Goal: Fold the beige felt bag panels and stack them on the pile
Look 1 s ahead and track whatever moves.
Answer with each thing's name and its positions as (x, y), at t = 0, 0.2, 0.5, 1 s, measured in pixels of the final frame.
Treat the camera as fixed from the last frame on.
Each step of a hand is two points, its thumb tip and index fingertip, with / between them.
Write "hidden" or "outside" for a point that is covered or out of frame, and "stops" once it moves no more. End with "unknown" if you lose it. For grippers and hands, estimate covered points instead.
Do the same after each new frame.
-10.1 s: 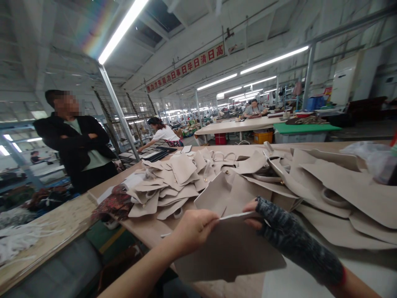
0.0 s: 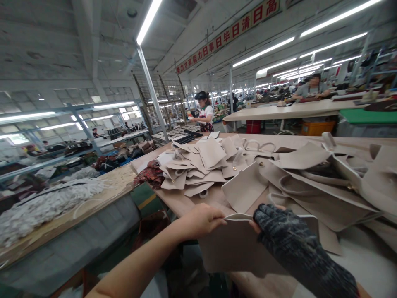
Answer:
beige felt bag with handles: (239, 246) (236, 250) (235, 256) (237, 255)
left hand: (225, 225)/(227, 227) (228, 225)/(231, 227) (227, 227)/(230, 230) (216, 224)/(218, 229)
right hand: (261, 219)/(260, 223) (263, 221)/(261, 227) (263, 226)/(264, 228) (271, 227)/(268, 217)

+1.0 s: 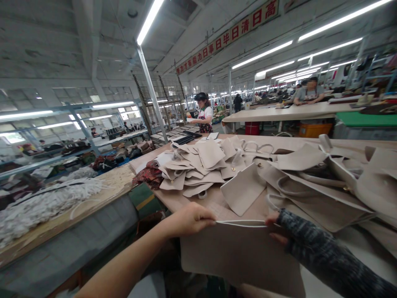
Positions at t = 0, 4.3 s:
left hand: (215, 224)/(216, 229) (282, 192)/(280, 186)

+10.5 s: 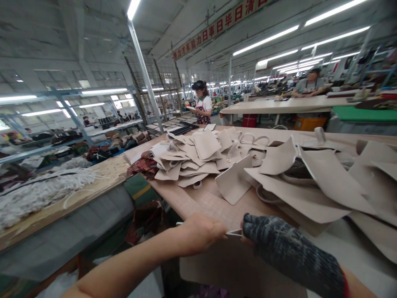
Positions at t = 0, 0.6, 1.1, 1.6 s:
beige felt bag with handles: (230, 263) (230, 258) (250, 265) (245, 266)
left hand: (220, 240)/(222, 239) (214, 228)/(213, 234) (233, 236)/(240, 238) (243, 235)/(250, 237)
right hand: (256, 233)/(248, 237) (275, 236)/(267, 227) (275, 225)/(270, 224) (265, 225)/(260, 226)

